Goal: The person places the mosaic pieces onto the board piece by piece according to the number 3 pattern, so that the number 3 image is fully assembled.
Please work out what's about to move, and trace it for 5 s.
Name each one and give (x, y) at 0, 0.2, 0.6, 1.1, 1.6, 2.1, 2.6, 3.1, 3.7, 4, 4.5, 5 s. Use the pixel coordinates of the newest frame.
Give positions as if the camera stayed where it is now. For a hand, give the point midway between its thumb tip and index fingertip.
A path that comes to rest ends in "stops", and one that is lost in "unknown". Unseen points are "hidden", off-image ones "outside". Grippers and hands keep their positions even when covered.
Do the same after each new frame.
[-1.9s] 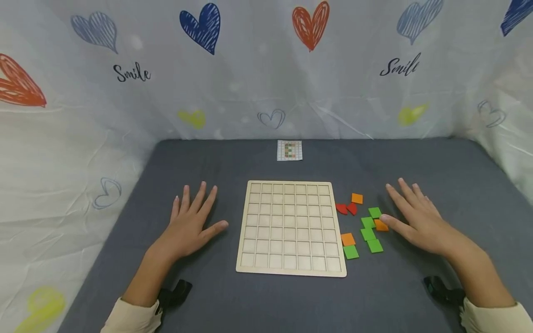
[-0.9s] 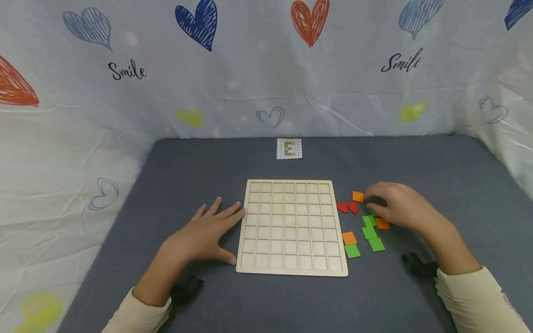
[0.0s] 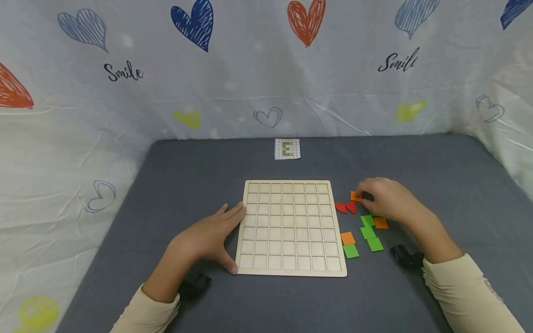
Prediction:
orange square tile: (356, 196) (356, 195) (345, 190) (324, 191) (310, 194) (302, 196) stops
right hand: (357, 202) (356, 200) (345, 196) (325, 196) (310, 197) (302, 198) (299, 200) (302, 199) (335, 215) (343, 238) (353, 259) (354, 259)

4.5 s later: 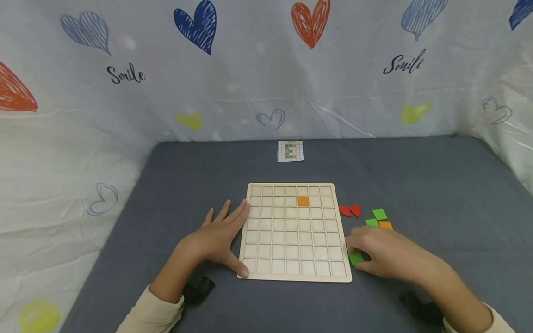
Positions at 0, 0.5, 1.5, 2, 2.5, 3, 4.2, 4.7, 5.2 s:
green square tile: (356, 258) (356, 259) (331, 231) (311, 219) (299, 213) (293, 207) hidden (291, 201) (291, 201)
right hand: (358, 264) (359, 263) (328, 232) (308, 220) (296, 214) (290, 211) (289, 213) (313, 236) (335, 249)

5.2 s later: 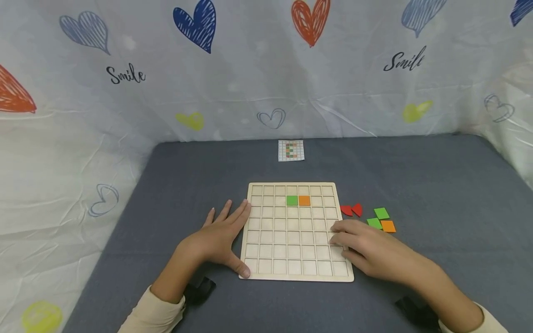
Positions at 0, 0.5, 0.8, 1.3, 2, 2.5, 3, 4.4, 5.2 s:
red quarter-circle tile: (357, 210) (357, 210) (357, 213) (360, 218) (358, 222) (356, 225) (358, 224) (302, 201) (280, 200)
right hand: (337, 248) (359, 223) (358, 220) (355, 212) (362, 223) (360, 231) (358, 230) (304, 207) (286, 203)

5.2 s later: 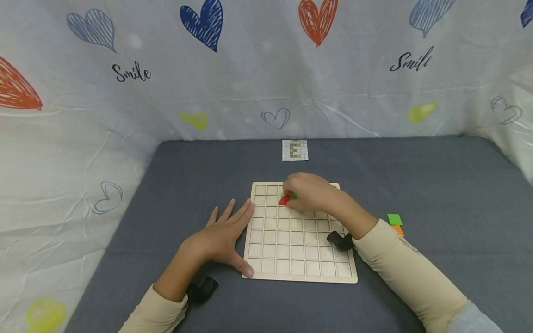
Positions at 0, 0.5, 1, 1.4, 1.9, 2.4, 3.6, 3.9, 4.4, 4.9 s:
green square tile: (380, 242) (380, 242) (380, 242) (380, 242) (380, 242) (383, 247) (377, 250) (374, 245) (354, 236) (337, 228)
right hand: (290, 203) (289, 203) (291, 210) (310, 229) (363, 234) (376, 256) (371, 256) (370, 250) (349, 238) (330, 232)

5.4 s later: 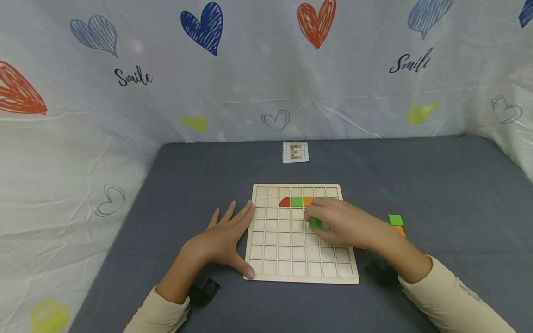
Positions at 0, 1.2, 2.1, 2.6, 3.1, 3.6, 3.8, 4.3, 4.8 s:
green square tile: (315, 223) (287, 214) stops
right hand: (312, 227) (285, 219) (289, 225) (319, 228) (375, 236) (390, 240) (391, 238) (392, 237) (387, 236)

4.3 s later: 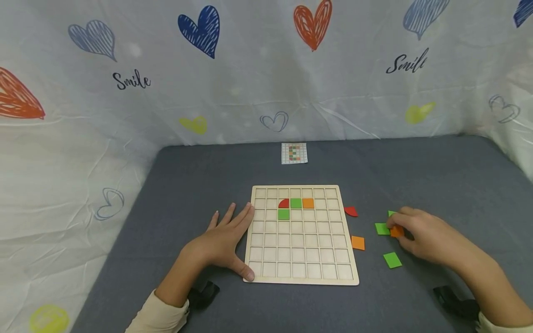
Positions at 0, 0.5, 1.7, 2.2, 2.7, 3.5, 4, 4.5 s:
orange square tile: (396, 231) (391, 231) (338, 229) (313, 228) (292, 227) (284, 229) stops
right hand: (391, 237) (386, 236) (333, 235) (313, 231) (292, 230) (284, 235) (309, 236) (359, 249)

